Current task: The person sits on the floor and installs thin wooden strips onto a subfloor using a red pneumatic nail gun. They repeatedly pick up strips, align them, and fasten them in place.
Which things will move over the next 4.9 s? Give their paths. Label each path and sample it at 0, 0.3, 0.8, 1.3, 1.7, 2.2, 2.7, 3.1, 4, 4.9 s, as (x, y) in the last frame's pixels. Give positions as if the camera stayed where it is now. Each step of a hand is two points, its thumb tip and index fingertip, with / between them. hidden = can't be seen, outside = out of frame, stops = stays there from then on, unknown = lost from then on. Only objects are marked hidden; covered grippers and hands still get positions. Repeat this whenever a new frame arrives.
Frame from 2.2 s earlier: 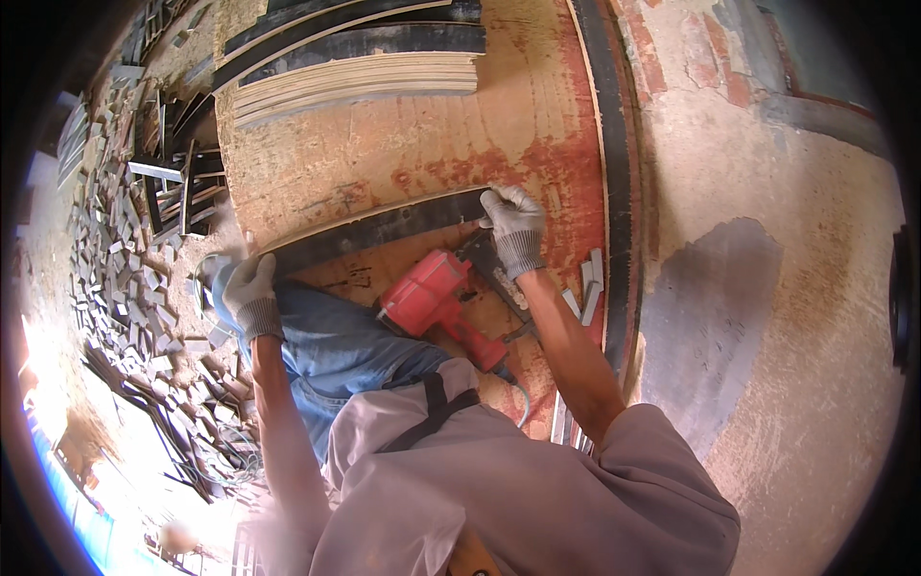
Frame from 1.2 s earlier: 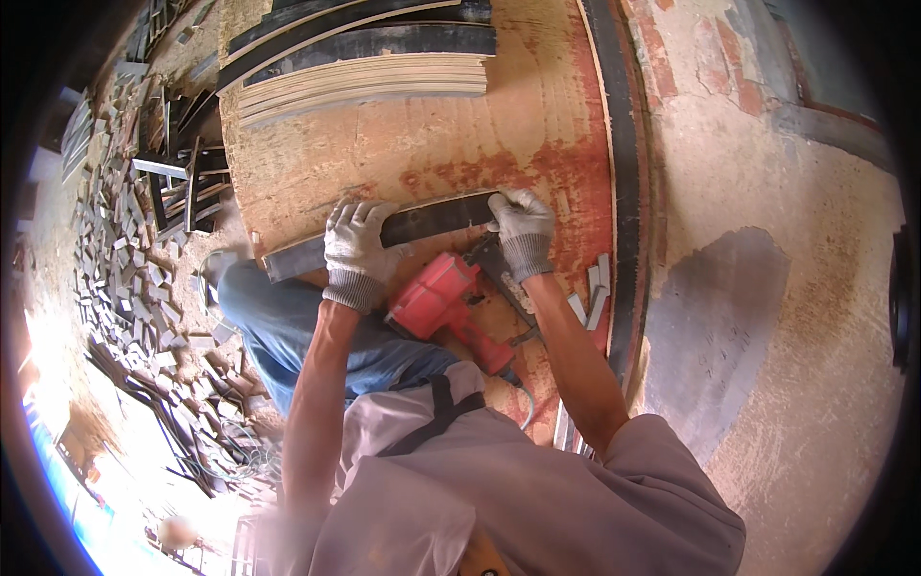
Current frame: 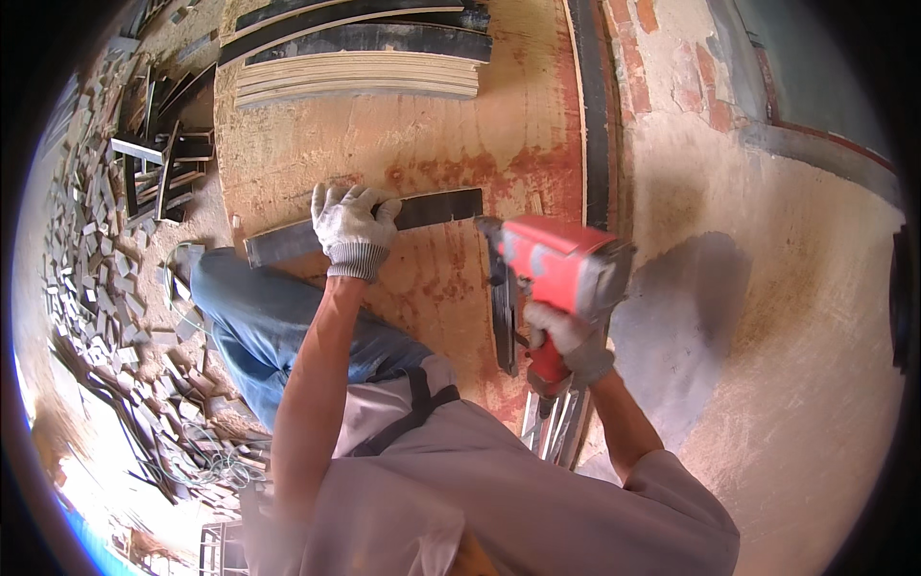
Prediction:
red pneumatic nail gun: (550, 274) (552, 238) (547, 233) (518, 233) (499, 233) (498, 242) (506, 277) (501, 279) (467, 292) (436, 283)
bundle of black-faced plywood strips: (368, 220) (367, 220) (364, 222) (361, 222) (362, 223) (357, 224) (440, 222) (446, 221) (449, 210) (175, 148)
left hand: (393, 201)/(387, 201) (395, 202)/(388, 198) (396, 201)/(386, 200) (394, 202)/(385, 201) (385, 202)/(370, 200) (257, 220)/(243, 251) (337, 226)/(345, 229) (368, 255)/(349, 230) (368, 238)/(366, 239) (186, 282)/(182, 260)
right hand: (528, 312)/(527, 307) (542, 269)/(546, 285) (537, 267)/(539, 282) (509, 266)/(517, 288) (489, 271)/(482, 275) (492, 275)/(494, 288) (492, 308)/(499, 332) (485, 310)/(487, 329) (456, 328)/(461, 341) (427, 318)/(468, 265)

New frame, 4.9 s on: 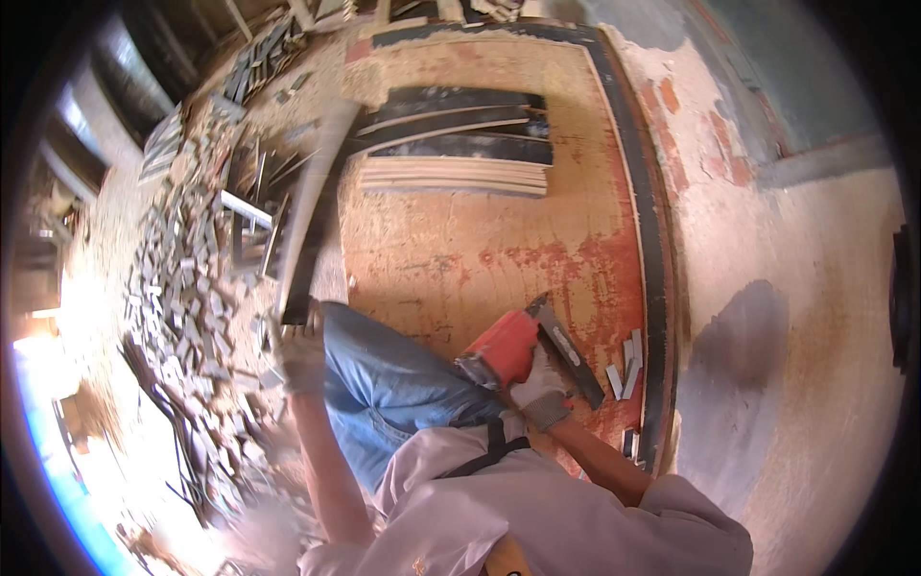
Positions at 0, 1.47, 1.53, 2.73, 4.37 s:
red pneumatic nail gun: (515, 350) (497, 354) stops
bundle of black-faced plywood strips: (314, 209) (439, 132) stops
left hand: (300, 319)/(298, 302) (386, 294)/(373, 287) (386, 298)/(372, 291) (366, 301)/(363, 300) (377, 308)/(363, 302)
right hand: (506, 381)/(543, 336) (552, 291)/(553, 270) (553, 287)/(558, 269) (581, 276)/(578, 270) (554, 282)/(557, 275)

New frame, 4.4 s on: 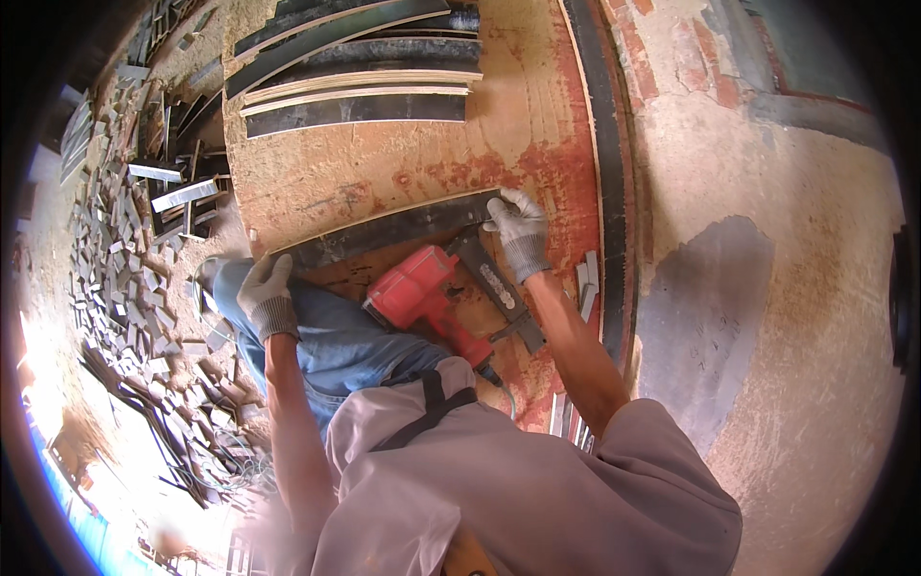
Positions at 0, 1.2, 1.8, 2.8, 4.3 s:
red pneumatic nail gun: (427, 292) (427, 292) (427, 292) (427, 292) (550, 230)
left hand: (285, 257)/(272, 252) (287, 263)/(273, 257) (285, 264)/(273, 258) (400, 211)/(391, 209) (403, 211)/(392, 211)
right hand: (492, 199)/(495, 190) (490, 202)/(498, 198) (489, 196)/(493, 187) (432, 325)/(468, 276) (539, 266)/(534, 266)

